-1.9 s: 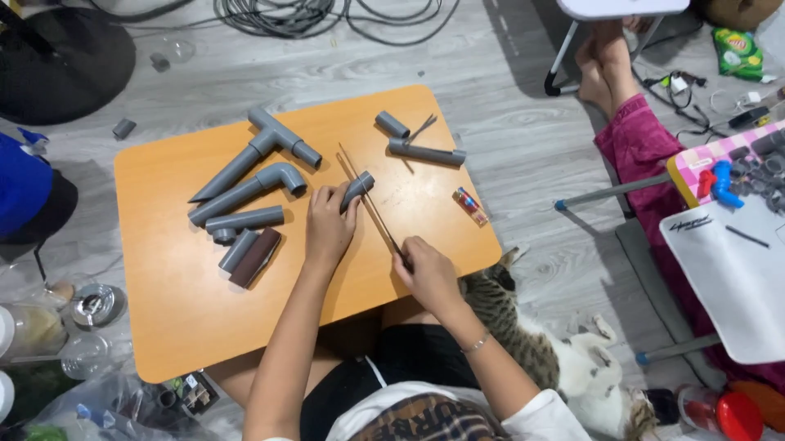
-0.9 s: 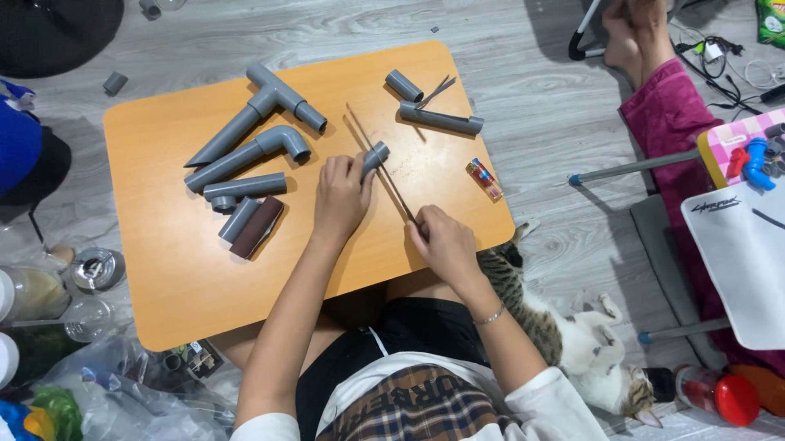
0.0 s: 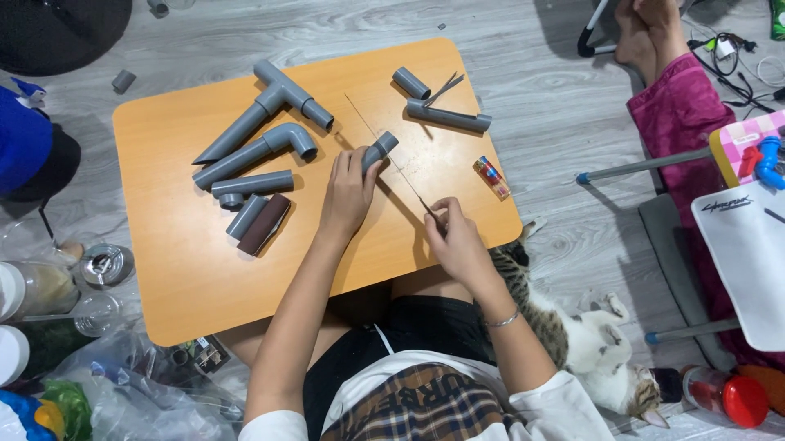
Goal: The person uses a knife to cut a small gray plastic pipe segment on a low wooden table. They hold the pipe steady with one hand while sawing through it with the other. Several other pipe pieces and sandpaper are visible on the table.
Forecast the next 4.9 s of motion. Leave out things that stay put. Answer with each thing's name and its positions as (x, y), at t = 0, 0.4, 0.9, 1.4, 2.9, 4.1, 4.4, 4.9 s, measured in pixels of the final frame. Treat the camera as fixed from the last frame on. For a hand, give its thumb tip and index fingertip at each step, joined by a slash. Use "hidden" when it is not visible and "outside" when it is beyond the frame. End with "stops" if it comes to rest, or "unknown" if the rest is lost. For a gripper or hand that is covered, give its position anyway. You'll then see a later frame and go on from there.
long thin knife with dark handle: (396, 167) (392, 160) (391, 161) (396, 175) (404, 180) (385, 144) (384, 144) (399, 171)
right hand: (427, 220)/(433, 213) (420, 218)/(425, 226) (411, 208)/(423, 220) (418, 231)/(428, 241) (429, 238)/(435, 244) (403, 193)/(412, 204) (404, 189)/(422, 193) (416, 223)/(426, 229)

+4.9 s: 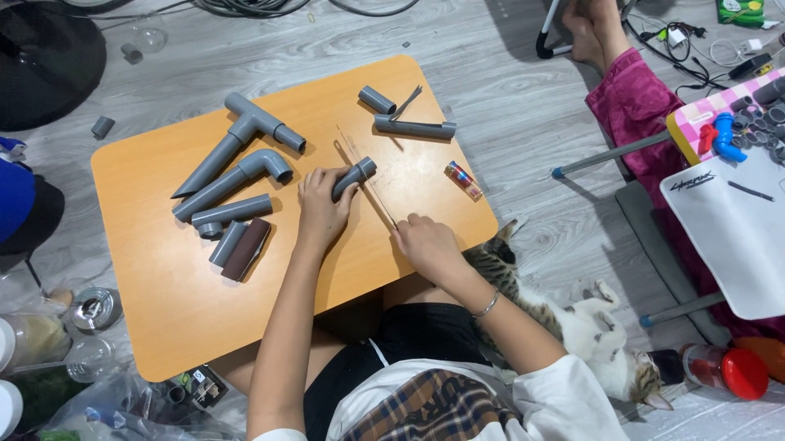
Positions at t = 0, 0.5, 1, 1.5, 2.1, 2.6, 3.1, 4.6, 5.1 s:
long thin knife with dark handle: (372, 184) (363, 181) (362, 182) (358, 170) (369, 192) (367, 187) (356, 172) (364, 167) (364, 169)
right hand: (394, 232)/(405, 237) (392, 228)/(403, 233) (388, 228)/(400, 232) (379, 216)/(391, 223) (395, 240)/(406, 247) (398, 232)/(408, 237) (388, 213)/(400, 220) (390, 220)/(398, 223) (390, 220)/(398, 223)

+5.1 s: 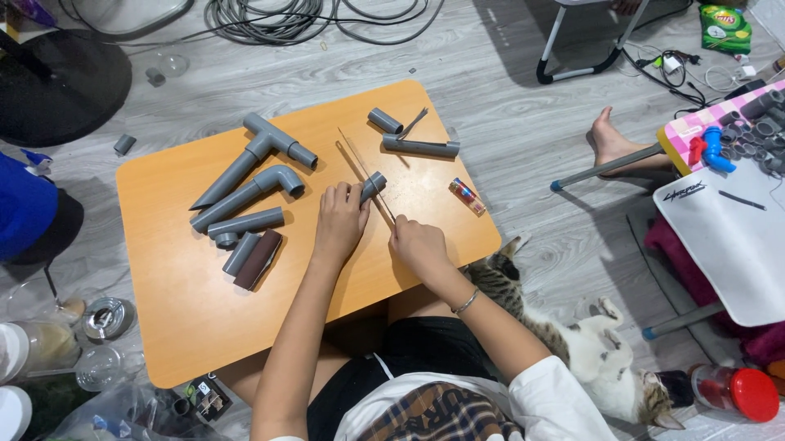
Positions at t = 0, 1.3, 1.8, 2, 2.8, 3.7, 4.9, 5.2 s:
short gray plastic pipe segment: (369, 187) (360, 196) (363, 197) (363, 196) (361, 193) (353, 193) (360, 191) (356, 184)
long thin knife with dark handle: (370, 183) (369, 194) (368, 190) (368, 189) (368, 188) (362, 190) (367, 192) (374, 207)
left hand: (367, 202)/(360, 191) (364, 204)/(354, 192) (367, 208)/(357, 194) (367, 204)/(357, 194) (367, 202)/(355, 192) (361, 202)/(349, 189) (362, 200)/(351, 188) (358, 195)/(346, 182)
right hand: (395, 231)/(402, 235) (389, 236)/(405, 239) (389, 239)/(406, 240) (390, 238)/(407, 240) (388, 239)/(400, 242) (387, 231)/(402, 239) (386, 241)/(394, 243) (397, 257)/(409, 261)

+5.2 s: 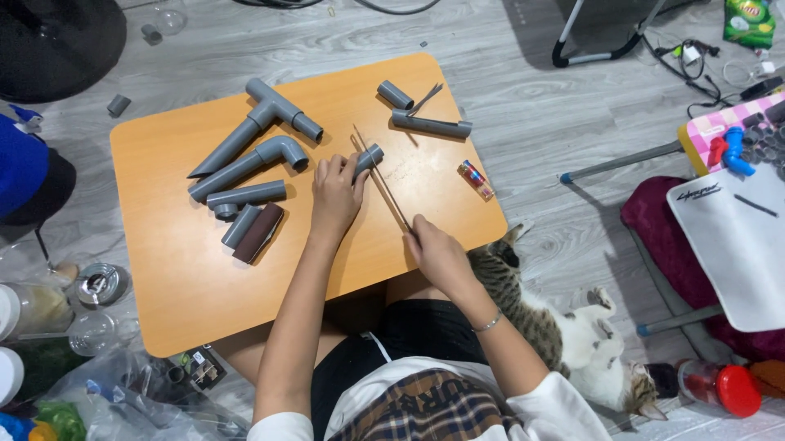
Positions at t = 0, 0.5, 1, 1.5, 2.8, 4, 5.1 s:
short gray plastic pipe segment: (367, 160) (377, 172) (364, 160) (361, 165) (360, 163) (369, 170) (368, 175)
long thin knife with dark handle: (384, 185) (384, 170) (380, 183) (375, 176) (374, 175) (370, 158) (365, 160)
left hand: (369, 172)/(357, 157) (377, 185)/(373, 168) (364, 172)/(354, 157) (365, 178)/(352, 163) (365, 174)/(352, 161) (372, 182)/(361, 168) (372, 184)/(359, 174)
right hand: (406, 237)/(417, 242) (393, 211)/(407, 219) (401, 231)/(412, 240) (362, 322)/(361, 310) (399, 222)/(404, 217) (393, 205)/(395, 200) (394, 211)/(396, 201)

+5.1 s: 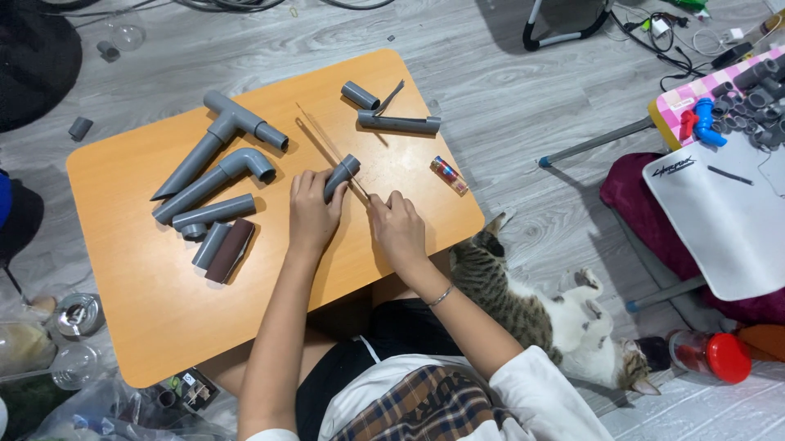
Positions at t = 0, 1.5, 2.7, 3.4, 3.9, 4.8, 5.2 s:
long thin knife with dark handle: (339, 159) (354, 180) (359, 189) (345, 165) (354, 163) (357, 155) (351, 153)
left hand: (347, 184)/(333, 174) (335, 178)/(323, 165) (332, 177)/(320, 164) (336, 178)/(326, 165) (353, 189)/(343, 173) (348, 182)/(305, 150) (352, 181)/(332, 166)
right hand: (372, 209)/(373, 199) (387, 229)/(388, 220) (393, 237)/(394, 229) (375, 212)/(377, 205) (374, 210)/(377, 203) (369, 202)/(373, 193) (370, 200)/(372, 191)

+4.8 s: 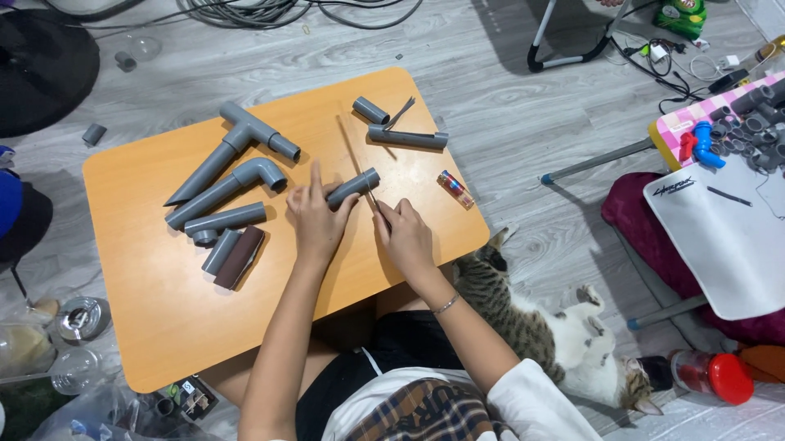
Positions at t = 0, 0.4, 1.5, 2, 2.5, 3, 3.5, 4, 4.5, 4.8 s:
long thin knife with dark handle: (364, 169) (358, 167) (366, 201) (361, 171) (354, 176) (360, 181) (356, 180) (359, 180) (363, 182) (357, 186)
left hand: (355, 195)/(315, 163) (359, 194)/(340, 179) (340, 189)/(331, 176) (360, 203)/(352, 186) (350, 197)/(339, 184) (352, 196)/(342, 184) (350, 196)/(339, 183) (352, 196)/(339, 183) (362, 205)/(350, 191) (348, 198)/(336, 185)
right hand: (375, 215)/(379, 207) (376, 213)/(378, 204) (389, 249)/(392, 241) (379, 218)/(382, 214) (378, 222)/(379, 219) (382, 228)/(387, 226) (381, 224)/(386, 221) (381, 225)/(386, 222) (382, 227)/(387, 224) (381, 232)/(384, 229)

